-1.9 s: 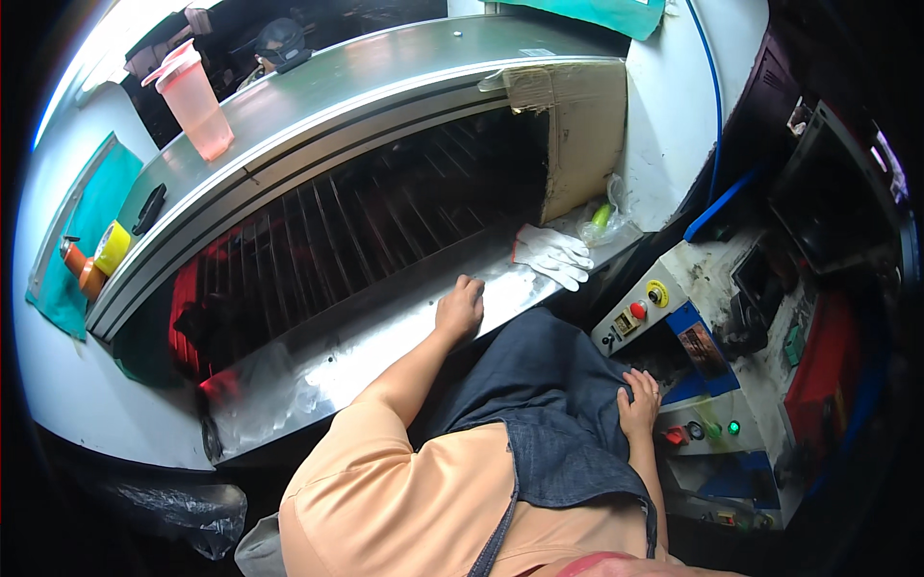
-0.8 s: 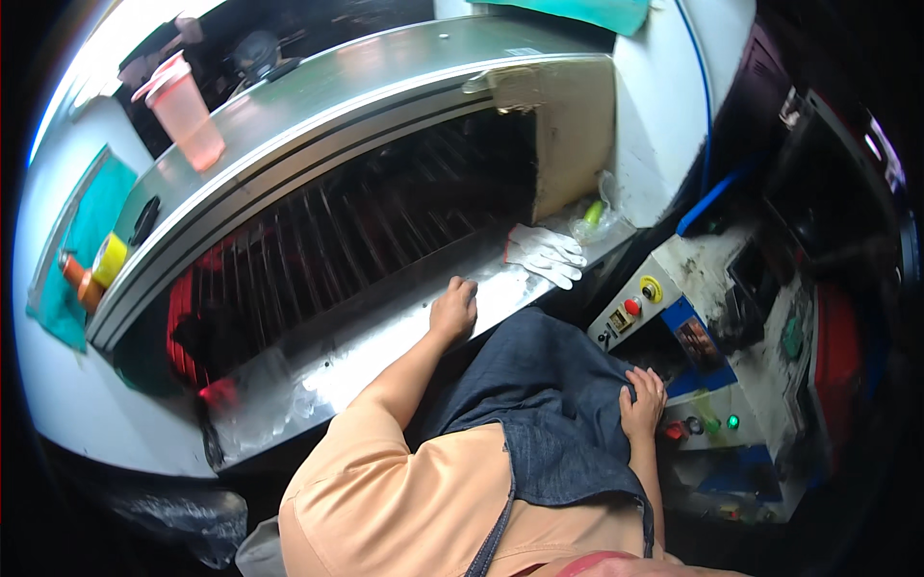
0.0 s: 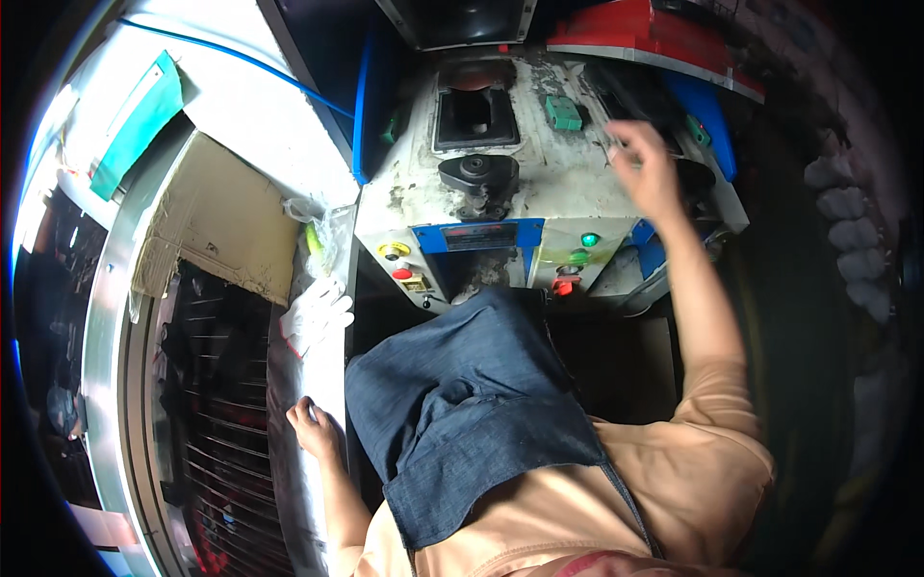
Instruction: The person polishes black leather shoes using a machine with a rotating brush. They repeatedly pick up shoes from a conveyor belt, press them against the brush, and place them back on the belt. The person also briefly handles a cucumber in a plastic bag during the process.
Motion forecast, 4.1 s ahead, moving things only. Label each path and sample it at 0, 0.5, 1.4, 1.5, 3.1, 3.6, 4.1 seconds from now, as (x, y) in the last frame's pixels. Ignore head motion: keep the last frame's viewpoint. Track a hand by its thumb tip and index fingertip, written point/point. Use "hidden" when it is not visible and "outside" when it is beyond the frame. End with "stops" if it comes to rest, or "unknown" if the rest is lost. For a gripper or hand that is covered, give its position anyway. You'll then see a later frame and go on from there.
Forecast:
black leather shoe: (635, 101) (638, 109) (278, 402) (251, 454) hidden hidden hidden
black leather shoe: hidden hidden hidden hidden (218, 480) (256, 410) (522, 335)
left hand: (315, 409)/(307, 400) (320, 407)/(314, 401) (299, 400)/(314, 362) (269, 455)/(267, 434) (203, 455)/(196, 469) (274, 440)/(247, 403) (444, 362)/(527, 287)
right hand: (609, 158)/(608, 135) (653, 103)/(662, 86) (403, 363)/(374, 341) (381, 379)/(365, 357) (475, 345)/(470, 337) (389, 323)/(374, 339) (621, 309)/(551, 279)

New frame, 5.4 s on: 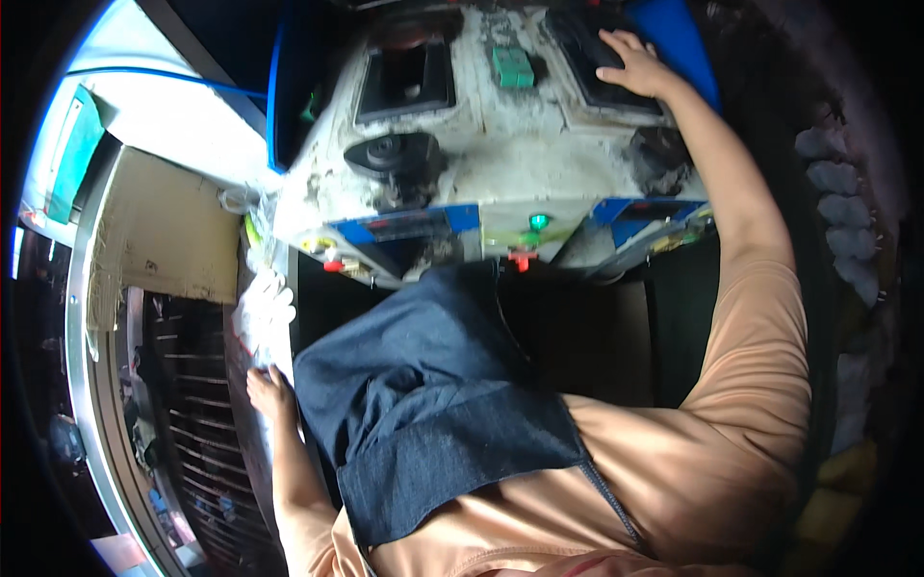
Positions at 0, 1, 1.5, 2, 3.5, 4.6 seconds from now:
left hand: (271, 367)/(262, 372) (525, 256)/(527, 251) (308, 322)/(317, 302) (255, 377)/(255, 364) (254, 383)/(239, 371) (255, 387)/(238, 368)
right hand: (601, 73)/(601, 32) (668, 246)/(665, 251) (571, 305)/(568, 301) (460, 331)/(455, 323) (423, 354)/(425, 349) (423, 356)/(427, 348)

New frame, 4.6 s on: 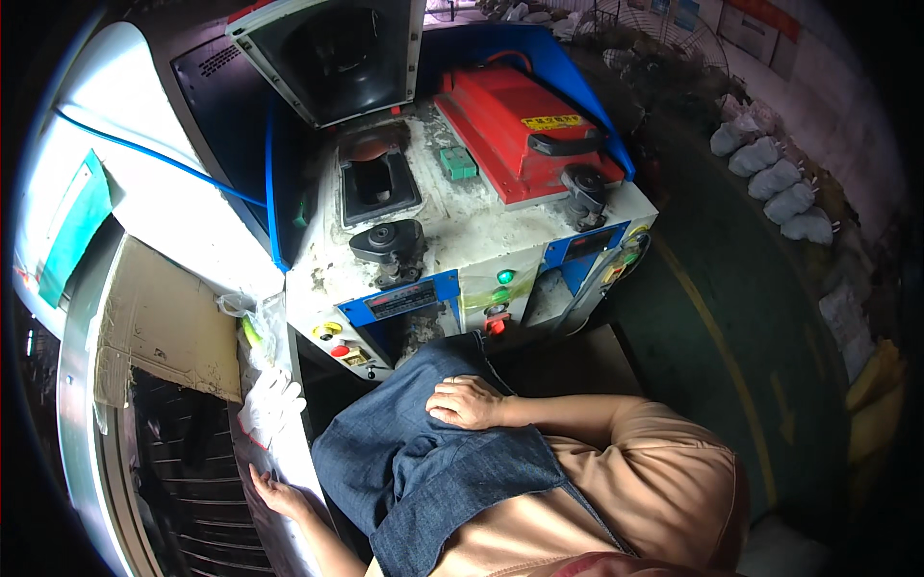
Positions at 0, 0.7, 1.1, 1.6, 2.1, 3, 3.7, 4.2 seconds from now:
left hand: (268, 484)/(249, 466) (270, 482)/(258, 468) (272, 485)/(257, 465) (269, 479)/(256, 467) (270, 483)/(259, 466) (270, 479)/(259, 465) (279, 469)/(273, 461) (282, 472)/(270, 460)

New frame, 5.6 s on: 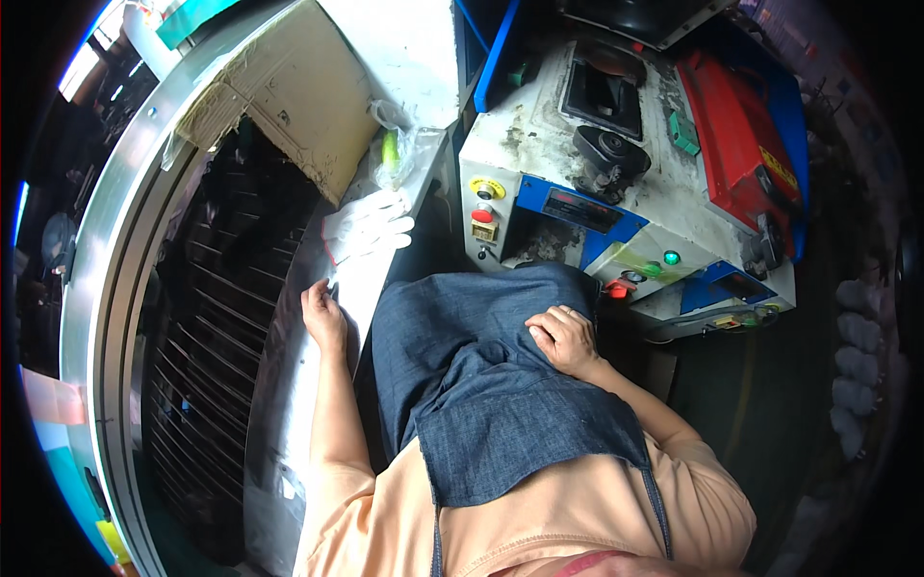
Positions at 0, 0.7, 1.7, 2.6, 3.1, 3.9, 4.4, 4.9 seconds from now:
black leather shoe: hidden hidden hidden hidden hidden (187, 369) (288, 307) (557, 220)
left hand: (324, 296)/(326, 283) (330, 297)/(328, 282) (331, 290)/(329, 278) (329, 294)/(322, 272) (312, 294)/(296, 282) (193, 348)/(177, 368) (296, 351)/(277, 300) (442, 234)/(468, 154)

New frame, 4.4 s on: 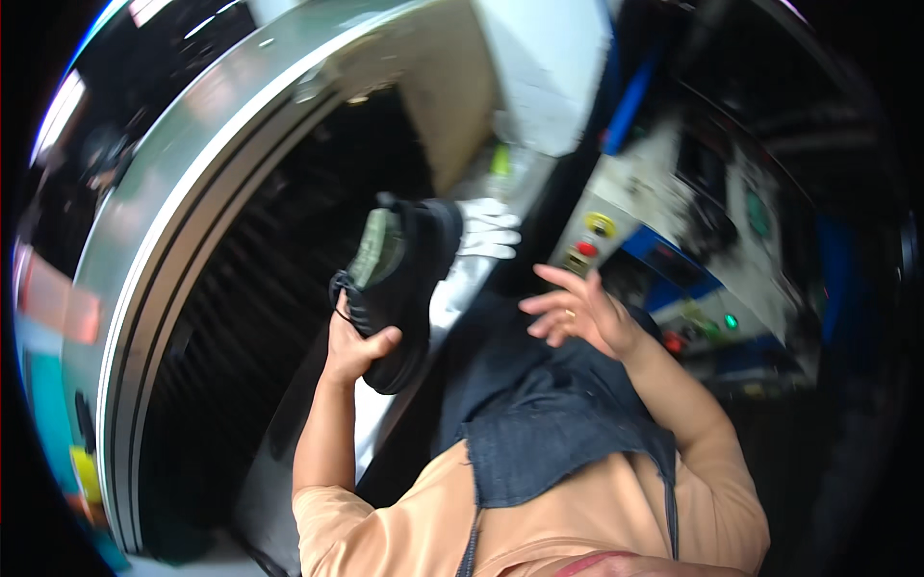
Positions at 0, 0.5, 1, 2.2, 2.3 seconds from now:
black leather shoe: (400, 286) (685, 271) (728, 130) (709, 153) (709, 153)
left hand: (400, 333)/(381, 275) (595, 258)/(650, 200) (458, 277)/(449, 260) (577, 259)/(574, 258) (578, 257)/(574, 257)
right hand: (597, 274)/(543, 273) (749, 341)/(712, 289) (720, 145)/(737, 121) (695, 339)/(695, 335) (695, 341)/(695, 337)

